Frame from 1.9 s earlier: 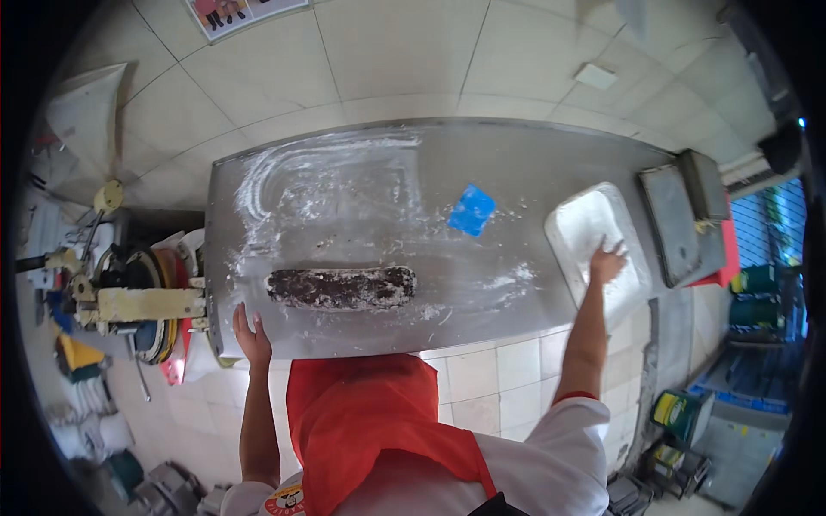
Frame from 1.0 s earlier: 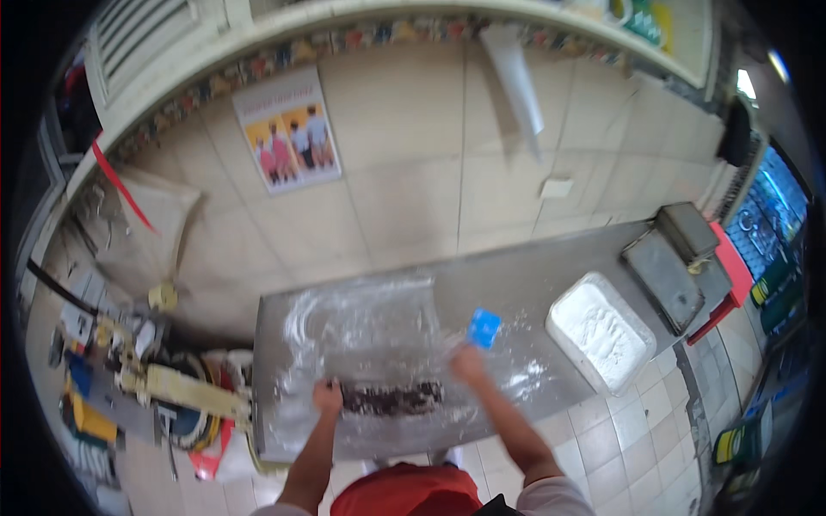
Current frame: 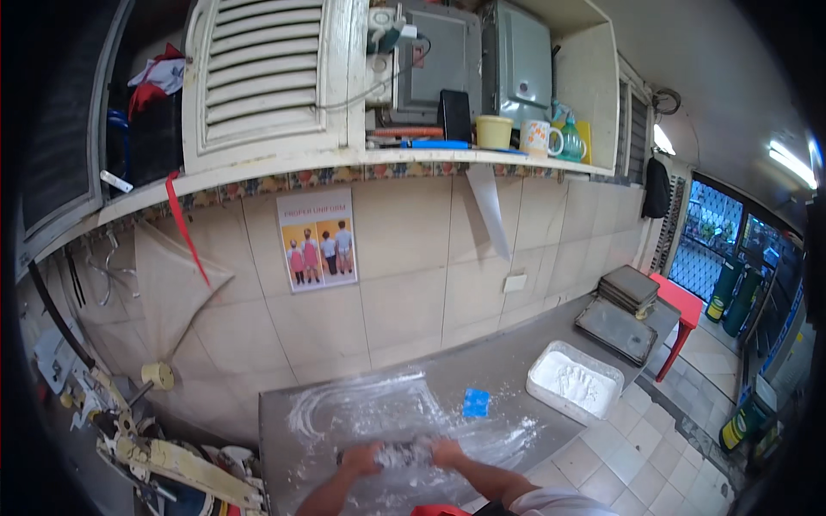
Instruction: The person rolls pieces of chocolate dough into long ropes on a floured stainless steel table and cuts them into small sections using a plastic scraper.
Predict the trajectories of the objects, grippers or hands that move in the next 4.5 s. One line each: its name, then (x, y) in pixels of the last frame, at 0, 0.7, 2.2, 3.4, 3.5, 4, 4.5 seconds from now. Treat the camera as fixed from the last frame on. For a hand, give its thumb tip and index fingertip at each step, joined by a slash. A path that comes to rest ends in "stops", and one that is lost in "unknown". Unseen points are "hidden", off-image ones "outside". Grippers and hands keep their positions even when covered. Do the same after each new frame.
blue plastic scraper: (476, 404) (477, 395) (400, 443) (430, 451) (426, 450) (430, 449) (450, 444)
floured chocolate dough log: (398, 454) (412, 474) (428, 475) stops
chocolate dough chunk: hidden hidden hidden hidden hidden (410, 462) (406, 402)
left hand: (385, 471)/(379, 446) (355, 472)/(346, 470) (329, 427)/(323, 427) (385, 420)/(371, 396) (411, 461)/(411, 430) (408, 475)/(408, 448) (442, 477)/(444, 439)
right hand: (430, 462)/(420, 438) (469, 401)/(495, 389) (405, 447)/(414, 431) (434, 456)/(442, 444) (430, 460)/(438, 449) (436, 450)/(442, 444) (454, 459)/(462, 447)

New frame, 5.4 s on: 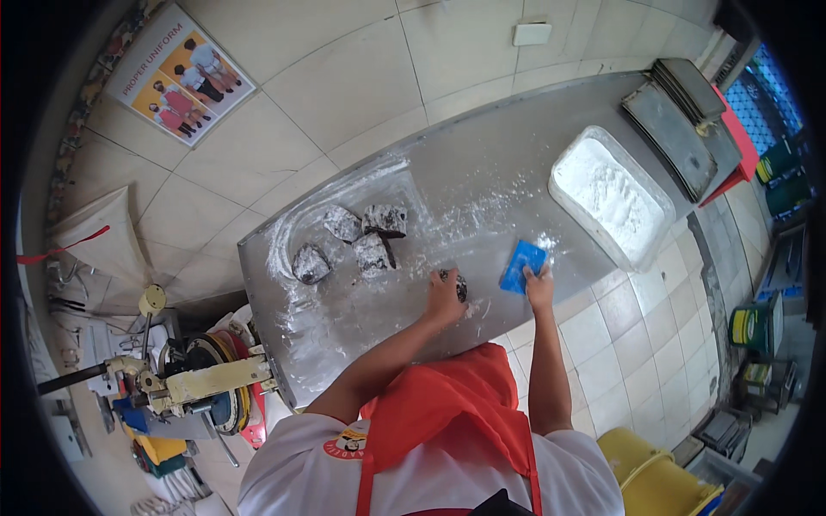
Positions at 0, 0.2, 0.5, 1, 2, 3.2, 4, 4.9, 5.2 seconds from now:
blue plastic scraper: (523, 266) (525, 265) (533, 221) stops
chocolate dough portion (rope): (310, 264) (310, 264) (310, 266) (310, 269) (288, 364) (391, 291) (403, 324) (435, 291) (436, 273)
tapered chocolate dough end piece: (454, 286) (431, 230) (429, 172) stops
left hand: (466, 302)/(450, 267) (448, 246)/(422, 213) (339, 208)/(305, 207) (314, 267)/(282, 274) (297, 362)/(288, 348) (403, 299)/(375, 276) (425, 344)/(408, 314) (446, 284)/(421, 263) (447, 273)/(425, 247)
right hand: (526, 268)/(531, 262) (527, 266)/(533, 259) (569, 200)/(573, 193) (595, 199)/(595, 195) (324, 358)/(316, 335) (581, 197)/(597, 177) (414, 309)/(415, 292) (439, 291)/(436, 266) (439, 275)/(429, 246)

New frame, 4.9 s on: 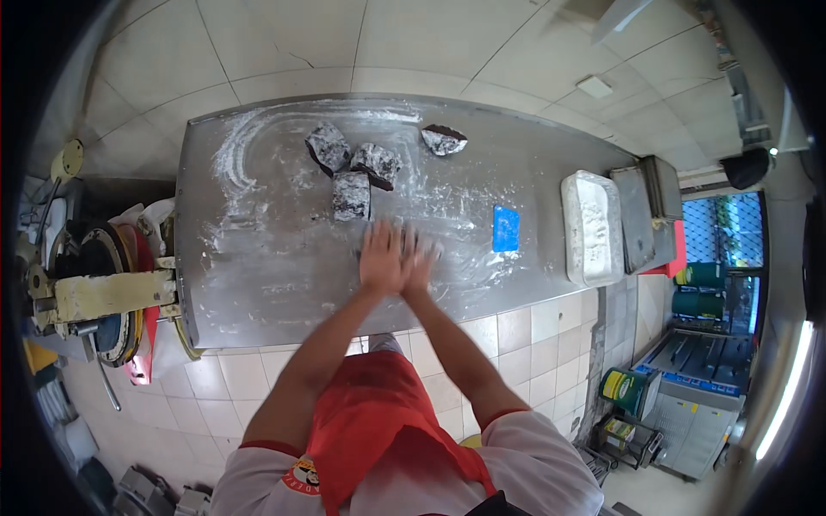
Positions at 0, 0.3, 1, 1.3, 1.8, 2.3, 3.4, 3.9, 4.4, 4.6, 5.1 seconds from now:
chocolate dough portion (rope): (398, 258) (406, 241) (354, 293) (359, 235) (346, 303) (352, 287) (333, 302) (320, 309) (326, 290) (350, 284) (395, 260)
left hand: (414, 255)/(396, 225) (417, 245)/(404, 210) (361, 330)/(350, 300) (348, 207)/(316, 189) (353, 329)/(342, 301) (334, 302)/(328, 273) (316, 291)/(291, 262) (309, 332)/(295, 305) (294, 304)/(278, 276) (334, 305)/(330, 281) (395, 244)/(370, 213)
right hand: (393, 258)/(400, 232) (402, 242)/(407, 211) (367, 318)/(361, 293) (374, 211)/(403, 186) (357, 328)/(356, 303) (372, 295)/(387, 267) (346, 303)/(362, 273) (329, 323)/(333, 298) (347, 304)/(353, 271) (434, 295)/(432, 273) (426, 243)/(441, 218)

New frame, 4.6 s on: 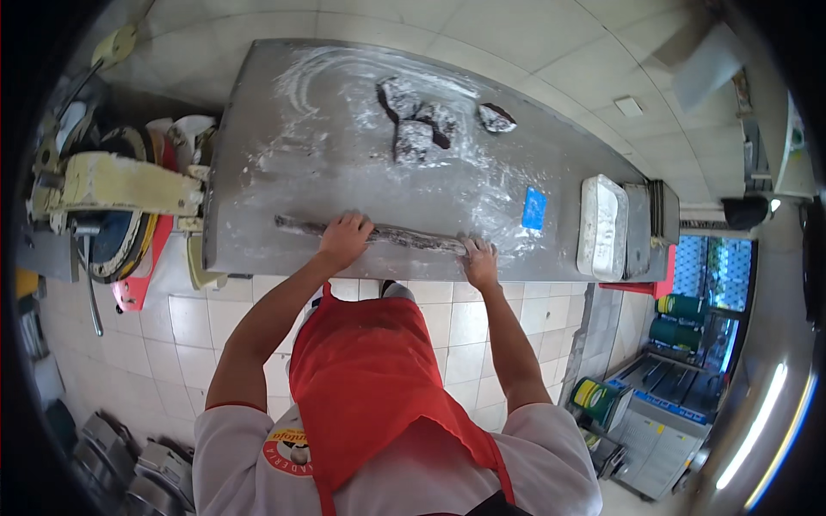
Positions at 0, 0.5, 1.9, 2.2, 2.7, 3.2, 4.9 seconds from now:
chocolate dough portion (rope): (385, 233) (435, 217) (393, 211) (383, 243) (386, 226) (371, 217) (447, 211)
left hand: (366, 250)/(367, 226) (437, 202)/(421, 168) (382, 175)/(364, 147) (359, 249)/(349, 225) (320, 198)/(306, 175) (280, 162)/(260, 142) (483, 208)/(481, 182)
right hand: (461, 258)/(463, 238) (464, 208)/(480, 189) (403, 192)/(420, 170) (385, 244)/(394, 222) (336, 216)/(344, 189) (343, 198)/(359, 168) (514, 193)/(527, 176)

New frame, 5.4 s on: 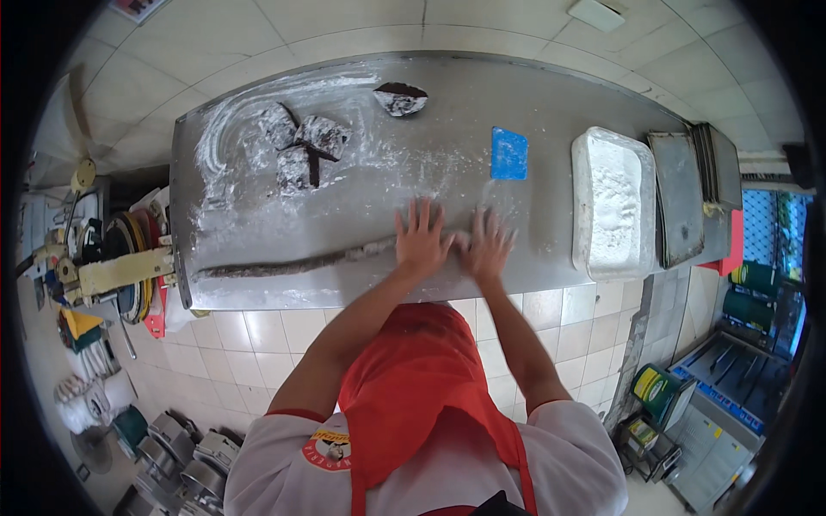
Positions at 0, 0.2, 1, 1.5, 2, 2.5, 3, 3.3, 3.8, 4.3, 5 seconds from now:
chocolate dough portion (rope): (361, 250) (353, 238) (350, 254) (364, 267) (366, 252) (358, 267) (319, 264) (312, 269) (332, 268) (390, 264) (365, 272)
left hand: (450, 237)/(442, 206) (454, 231)/(445, 200) (402, 275)/(396, 240) (354, 286)/(350, 260) (429, 259)/(421, 225) (309, 284)/(308, 264) (300, 274)/(297, 254) (238, 283)/(235, 266) (290, 283)/(287, 263) (395, 276)/(397, 256) (402, 279)/(401, 255)
right hand: (459, 236)/(482, 210) (476, 207)/(493, 182) (436, 261)/(444, 235) (473, 272)/(472, 251) (456, 248)/(464, 220) (422, 273)/(421, 253) (333, 277)/(329, 255) (280, 278)/(274, 261) (359, 275)/(353, 259) (523, 258)/(519, 239) (488, 234)/(504, 209)

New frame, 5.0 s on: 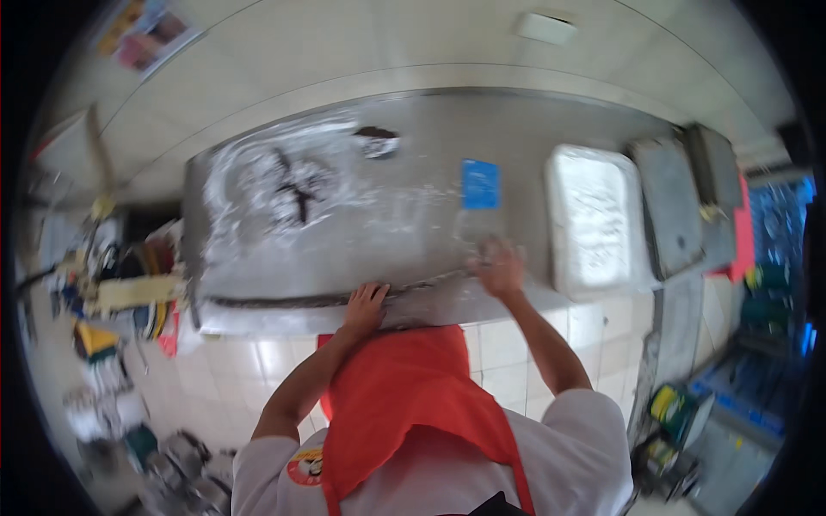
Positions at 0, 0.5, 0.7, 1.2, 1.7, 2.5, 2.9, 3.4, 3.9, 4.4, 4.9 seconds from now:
blue plastic scraper: (480, 184) (479, 182) (467, 193) (294, 241) (192, 301) (201, 299) (204, 298) (214, 298) (218, 300) (223, 301) (232, 300)
chocolate dough portion (rope): (355, 297) (341, 297) (326, 294) (275, 300) (257, 301) (256, 299) (267, 299) (275, 300) (282, 300) (296, 299) (305, 299)
left hand: (389, 305)/(389, 282) (246, 309)/(242, 293) (220, 300)/(221, 283) (215, 301)/(213, 288) (219, 291)/(221, 286) (221, 296)/(220, 282) (223, 295)/(224, 282) (229, 300)/(230, 290) (236, 299)/(234, 291) (243, 301)/(245, 287) (246, 297)/(248, 287)
right hand: (470, 263)/(488, 238) (479, 186)/(508, 171) (478, 195)/(498, 184) (324, 246)/(339, 243) (214, 304)/(221, 289) (221, 311)/(230, 299) (224, 310)/(231, 301) (233, 313)/(241, 300) unknown

